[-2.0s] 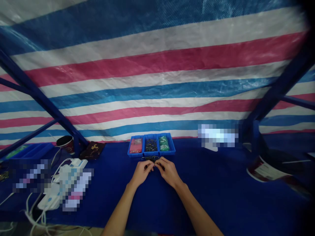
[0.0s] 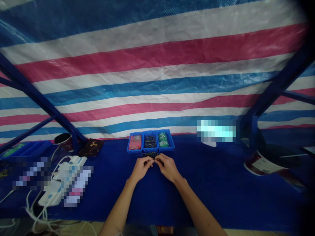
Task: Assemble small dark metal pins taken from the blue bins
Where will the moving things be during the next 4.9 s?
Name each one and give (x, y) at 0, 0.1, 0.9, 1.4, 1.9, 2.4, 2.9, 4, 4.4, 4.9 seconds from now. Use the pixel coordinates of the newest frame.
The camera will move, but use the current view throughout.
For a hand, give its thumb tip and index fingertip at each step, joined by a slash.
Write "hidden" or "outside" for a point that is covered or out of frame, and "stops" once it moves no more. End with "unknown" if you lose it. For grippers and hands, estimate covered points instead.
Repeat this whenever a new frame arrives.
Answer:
small dark metal pin assembly: (154, 160) (154, 160) (154, 160) (154, 160) (154, 160) (155, 160) (158, 157) (160, 156) stops
left hand: (154, 160)/(154, 165) (154, 160)/(154, 165) (154, 160)/(154, 165) (154, 160)/(154, 166) (154, 160)/(154, 166) (154, 160)/(154, 166) (150, 157)/(152, 162) (147, 154)/(149, 158) stops
right hand: (157, 160)/(155, 162) (157, 160)/(155, 162) (157, 160)/(155, 162) (157, 160)/(155, 162) (157, 159)/(155, 162) (157, 159)/(157, 163) (160, 156)/(158, 159) (162, 156)/(161, 156) stops

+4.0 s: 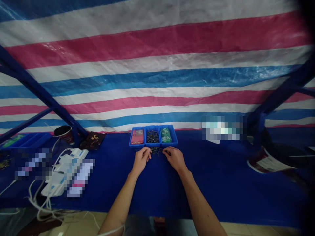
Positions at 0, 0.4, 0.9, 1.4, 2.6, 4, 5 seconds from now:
small dark metal pin assembly: (163, 151) (163, 150) (163, 150) (163, 151) (162, 152) (154, 153) (153, 154)
left hand: (150, 149)/(152, 153) (151, 150)/(153, 153) (151, 150)/(153, 153) (151, 150)/(154, 154) (158, 154)/(158, 160) (154, 152)/(154, 157) (156, 156)/(156, 158)
right hand: (165, 151)/(163, 151) (165, 150)/(163, 149) (165, 151)/(162, 149) (165, 151)/(163, 151) (165, 151)/(163, 152) (156, 154)/(153, 156) (155, 154)/(155, 156)

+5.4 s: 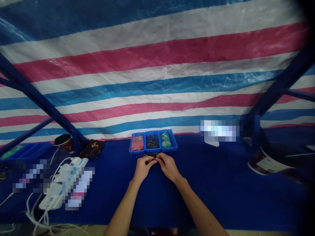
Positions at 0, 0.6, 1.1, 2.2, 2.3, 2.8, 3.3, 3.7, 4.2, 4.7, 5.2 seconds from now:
left hand: (157, 161)/(157, 160) (155, 158)/(155, 165) (156, 159)/(156, 166) (156, 161)/(157, 165) (156, 160)/(157, 165) (155, 159)/(155, 164) (155, 159)/(155, 165) (155, 159)/(155, 166) (155, 159)/(156, 165) (156, 160)/(156, 167) (155, 159)/(156, 164)

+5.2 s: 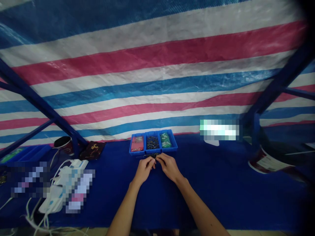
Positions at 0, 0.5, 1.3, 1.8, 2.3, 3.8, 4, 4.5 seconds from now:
right hand: (158, 158)/(155, 161) (158, 158)/(154, 160) (158, 159)/(153, 158) (157, 159)/(153, 159) (157, 159)/(153, 159) (158, 159)/(156, 163) (158, 159)/(157, 164) (157, 158)/(159, 166)

